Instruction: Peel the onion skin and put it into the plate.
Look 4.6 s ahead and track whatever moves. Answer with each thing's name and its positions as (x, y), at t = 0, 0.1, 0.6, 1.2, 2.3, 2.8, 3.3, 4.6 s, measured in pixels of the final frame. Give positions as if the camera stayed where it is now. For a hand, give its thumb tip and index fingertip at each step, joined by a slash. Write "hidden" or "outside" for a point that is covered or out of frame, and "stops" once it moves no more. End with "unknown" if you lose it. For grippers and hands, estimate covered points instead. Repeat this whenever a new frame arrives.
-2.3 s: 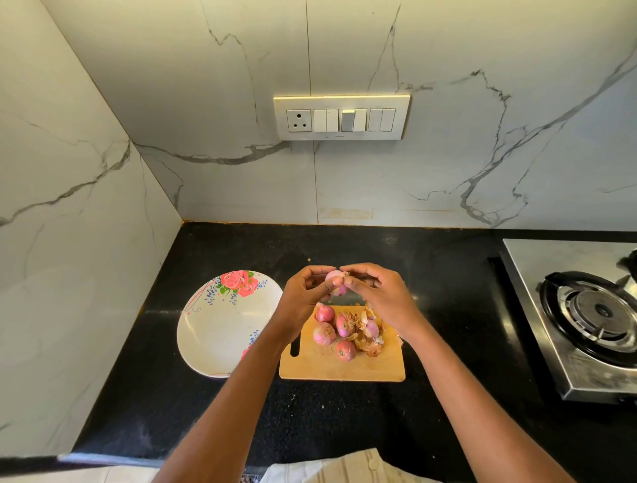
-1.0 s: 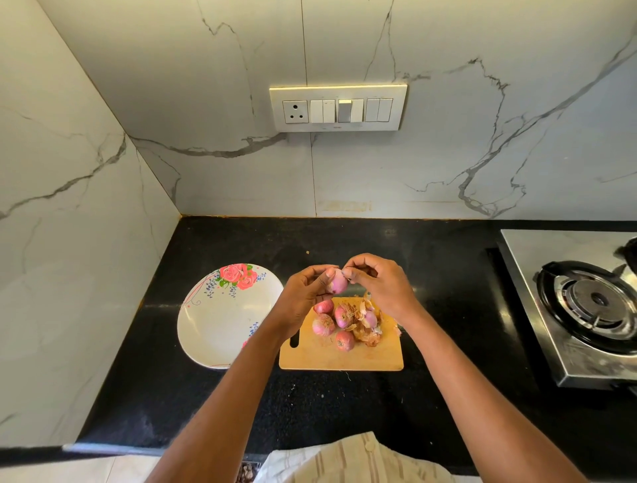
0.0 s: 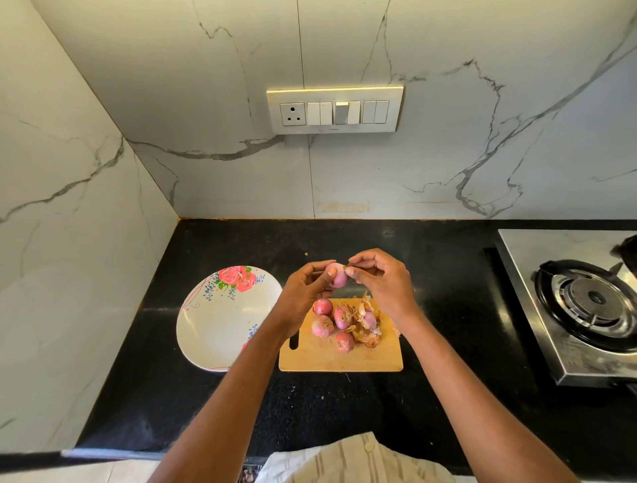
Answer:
left hand: (333, 270)/(336, 262) (341, 276)/(337, 262) (339, 279)/(334, 261) (335, 267)/(335, 260) (341, 273)/(333, 250) (342, 270)/(335, 245) (343, 282)/(340, 256) (342, 281)/(334, 259)
right hand: (348, 271)/(350, 262) (351, 269)/(354, 261) (373, 263)/(372, 257) (346, 269)/(349, 256) (359, 268)/(356, 262) (348, 266)/(347, 253) (354, 270)/(353, 266) (346, 274)/(341, 262)

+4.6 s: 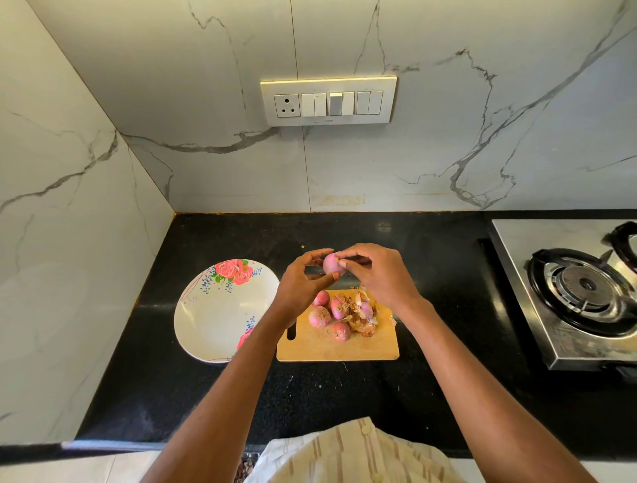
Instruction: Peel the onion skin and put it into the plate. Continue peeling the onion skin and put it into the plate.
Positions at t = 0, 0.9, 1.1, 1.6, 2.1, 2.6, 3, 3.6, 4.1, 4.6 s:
small red onion: (333, 265) (335, 270) (335, 269) (325, 271) (242, 283) (221, 313) (226, 305) (236, 294) stops
small red onion: (320, 317) (320, 317) (320, 317) (320, 317) (320, 317) (320, 317) (320, 317) (320, 317) (316, 326) (326, 266)
left hand: (339, 272)/(331, 251) (340, 276)/(332, 255) (338, 279)/(329, 256) (324, 269)/(320, 263) (222, 286)/(227, 278) (206, 315)/(210, 308) (239, 296)/(244, 290) (311, 312)/(318, 307) (296, 313)/(302, 309) (317, 262)/(321, 259)
right hand: (343, 265)/(339, 254) (350, 263)/(343, 260) (351, 264)/(342, 260) (327, 284)/(327, 263) (243, 289)/(251, 272) (223, 317)/(236, 300) (280, 283)/(272, 283) (328, 315)/(326, 303) (311, 334)/(311, 312) (322, 283)/(322, 254)

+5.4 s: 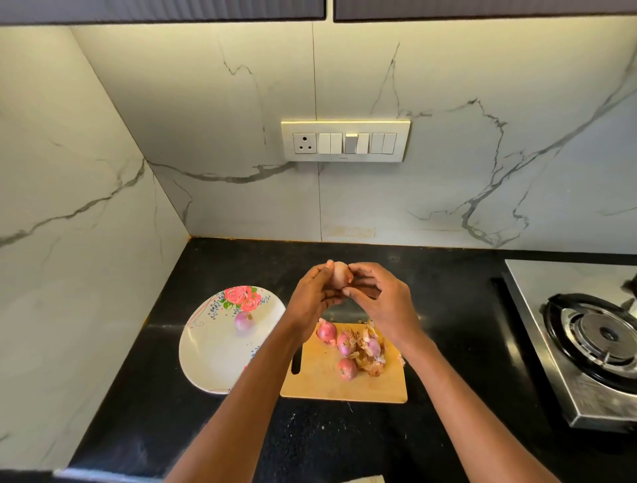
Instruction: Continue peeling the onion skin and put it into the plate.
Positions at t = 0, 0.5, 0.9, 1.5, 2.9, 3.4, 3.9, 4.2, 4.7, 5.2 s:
small red onion: (339, 276) (334, 270) (336, 273) (327, 271) (331, 281) (329, 280) (328, 275) (330, 277) (329, 274) (326, 270)
left hand: (331, 265)/(343, 270) (326, 264)/(336, 262) (334, 267)/(339, 260) (322, 272)/(326, 259) (332, 288)/(333, 267) (334, 285)/(330, 265) (332, 282)/(329, 261) (330, 284)/(327, 265) (329, 275)/(323, 261) (330, 274)/(323, 258)
right hand: (343, 291)/(349, 269) (347, 273)/(346, 264) (350, 268)/(348, 264) (360, 271)/(353, 272) (355, 277)/(351, 269) (343, 284)/(342, 278) (342, 281)/(342, 276) (342, 279)/(344, 275) (339, 274)/(344, 265) (335, 273)/(343, 265)

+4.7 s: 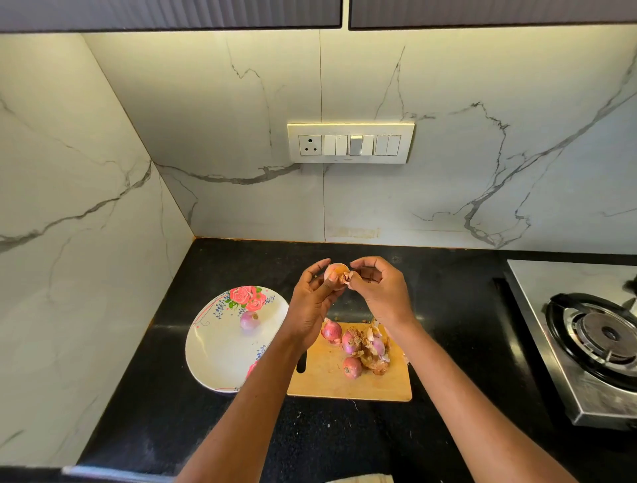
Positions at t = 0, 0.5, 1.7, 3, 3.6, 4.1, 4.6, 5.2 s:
small red onion: (336, 275) (333, 271) (331, 281) (341, 292) (345, 295) (339, 287) (343, 287) (337, 283)
left hand: (338, 276)/(330, 262) (338, 275)/(331, 259) (326, 279)/(329, 271) (339, 286)/(336, 277) (347, 291)/(342, 281) (341, 286)/(336, 275) (341, 286)/(339, 274) (333, 276)/(337, 269)
right hand: (347, 275)/(352, 266) (343, 273)/(351, 266) (372, 266)/(359, 258) (360, 275)/(357, 277) (369, 272)/(366, 267) (359, 297)/(357, 293) (355, 275)/(355, 269) (348, 285)/(345, 271)

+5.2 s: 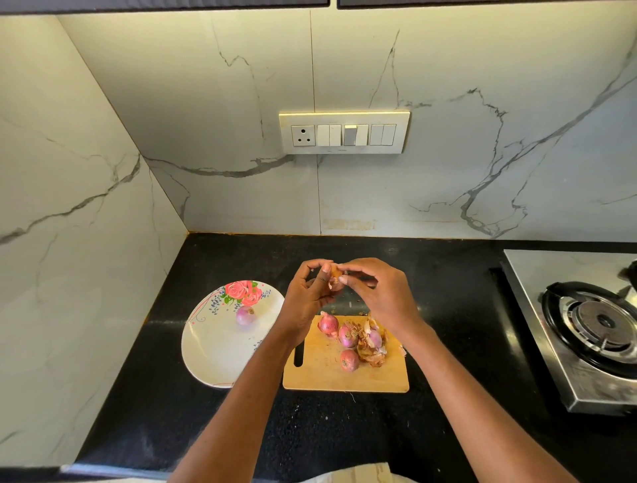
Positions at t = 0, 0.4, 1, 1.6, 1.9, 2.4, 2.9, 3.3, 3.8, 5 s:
small red onion: (333, 277) (335, 274) (339, 278) (335, 277) (339, 279) (336, 275) (337, 276) (335, 272) (345, 270) (336, 272)
right hand: (344, 279)/(341, 264) (350, 273)/(346, 260) (358, 268)/(357, 262) (348, 280)/(349, 265) (350, 279)/(358, 265) (349, 280)/(349, 264) (348, 281)/(349, 272) (366, 268)/(360, 261) (353, 271)/(358, 261) (348, 269)/(352, 261)

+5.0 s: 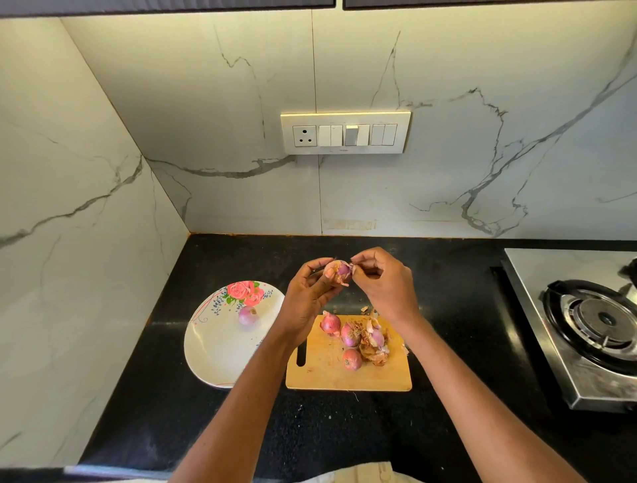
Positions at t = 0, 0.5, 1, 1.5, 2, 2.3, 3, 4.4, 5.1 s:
small red onion: (338, 272) (339, 272) (339, 278) (337, 273) (337, 275) (341, 275) (343, 280) (337, 286) (333, 281)
left hand: (333, 273)/(333, 262) (331, 272)/(335, 261) (330, 277)/(339, 265) (328, 271)/(334, 261) (327, 273)/(335, 263) (331, 273)/(340, 263) (334, 276)/(342, 266) (337, 286)/(336, 274) (334, 284)/(332, 269)
right hand: (350, 269)/(354, 260) (351, 269)/(352, 258) (364, 265)/(359, 260) (345, 275)/(350, 262) (352, 271)/(349, 261) (361, 269)/(352, 260) (356, 269)/(353, 268) (352, 286)/(348, 274) (347, 282)/(345, 274)

